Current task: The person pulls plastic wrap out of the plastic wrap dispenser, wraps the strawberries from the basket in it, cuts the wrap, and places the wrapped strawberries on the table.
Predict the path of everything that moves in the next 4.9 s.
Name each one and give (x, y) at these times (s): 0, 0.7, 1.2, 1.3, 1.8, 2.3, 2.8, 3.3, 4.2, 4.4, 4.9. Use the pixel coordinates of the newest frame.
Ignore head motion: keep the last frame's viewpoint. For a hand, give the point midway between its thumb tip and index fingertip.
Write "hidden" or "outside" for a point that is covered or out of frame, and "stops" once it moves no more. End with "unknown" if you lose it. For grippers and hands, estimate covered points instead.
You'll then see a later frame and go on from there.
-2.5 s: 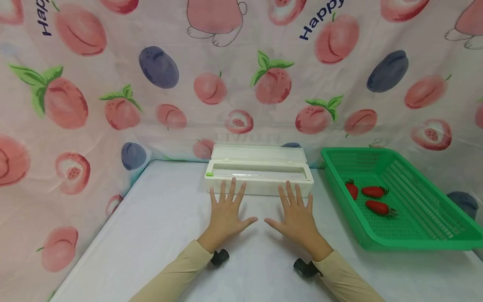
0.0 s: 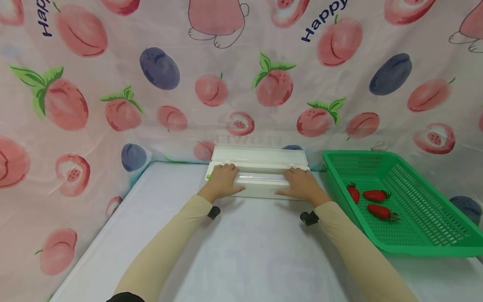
clear plastic wrap sheet: (260, 178) (261, 176) (263, 173) (263, 173) (262, 171) (262, 171) (262, 170) (262, 168) (263, 165) stops
left hand: (243, 180) (243, 177) (235, 172) (232, 172) (224, 171) (222, 167) (221, 164) (218, 160) (216, 152) (216, 150) (215, 143)
right hand: (280, 183) (290, 175) (297, 175) (298, 175) (302, 175) (306, 173) (308, 168) (309, 162) (313, 152) (314, 150) (318, 144)

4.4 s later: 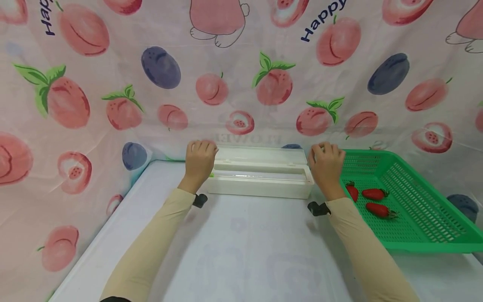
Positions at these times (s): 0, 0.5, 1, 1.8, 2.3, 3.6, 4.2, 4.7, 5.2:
clear plastic wrap sheet: (263, 163) (263, 160) (264, 158) (264, 155) (267, 161) (260, 219) stops
left hand: (216, 148) (216, 142) (215, 136) (212, 131) (210, 144) (214, 247) (225, 231) (224, 184) (211, 176)
right hand: (314, 149) (318, 143) (322, 137) (330, 131) (335, 142) (313, 256) (294, 232) (300, 198) (350, 167)

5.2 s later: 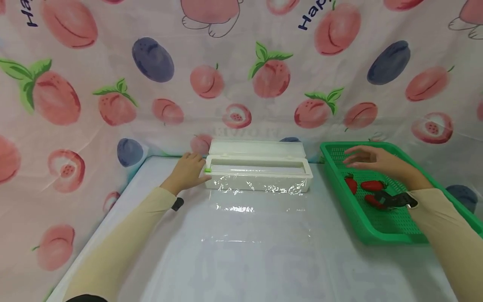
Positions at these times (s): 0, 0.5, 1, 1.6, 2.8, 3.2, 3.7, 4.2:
red strawberry: (373, 185) (373, 185) (373, 185) (373, 185) (370, 178) (373, 169) (362, 157) (323, 163)
right hand: (349, 160) (372, 172) (376, 173) (374, 177) (370, 181) (373, 172) (360, 159) (323, 166)

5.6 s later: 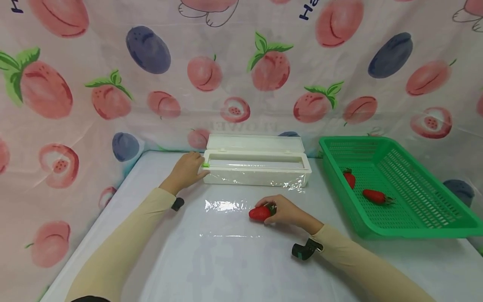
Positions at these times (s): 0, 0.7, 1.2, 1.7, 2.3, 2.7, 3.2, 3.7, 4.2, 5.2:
clear plastic wrap sheet: (253, 207) (253, 207) (253, 207) (256, 208) (257, 203) (257, 200) (257, 196) (257, 198) (264, 197) (257, 193)
left hand: (209, 167) (208, 164) (219, 213) (205, 230) (207, 215) (209, 199) (212, 199) (216, 194) (260, 209) (262, 210)
right hand: (261, 215) (266, 209) (295, 220) (310, 236) (311, 222) (307, 206) (304, 205) (304, 206) (302, 203) (268, 205)

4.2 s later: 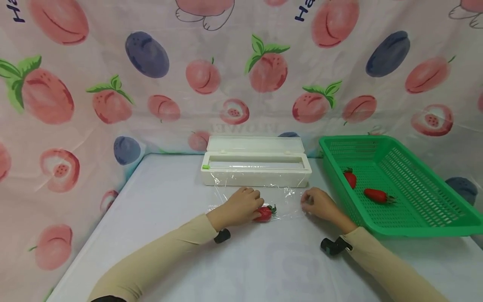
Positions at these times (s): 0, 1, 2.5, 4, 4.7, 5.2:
red strawberry: (263, 214) (264, 212) (261, 203) (265, 184) (261, 185) (259, 187)
clear plastic wrap sheet: (264, 198) (258, 194) (257, 188) (259, 181) stops
left hand: (260, 209) (262, 211) (260, 204) (259, 180) (252, 183) (252, 183)
right hand: (303, 203) (268, 206) (265, 202) (265, 185) stops

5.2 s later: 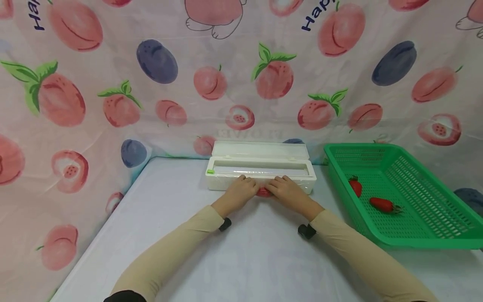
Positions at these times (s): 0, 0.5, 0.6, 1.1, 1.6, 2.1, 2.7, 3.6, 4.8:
green slide cutter: (211, 171) (211, 171) (211, 171) (211, 171) (211, 171) (212, 170) (215, 168) (239, 172) (301, 175)
left hand: (256, 188) (256, 192) (257, 193) (239, 193) (215, 173) stops
right hand: (268, 191) (269, 194) (269, 194) (268, 193) (236, 179) (212, 180) (215, 175) (238, 172) (298, 175)

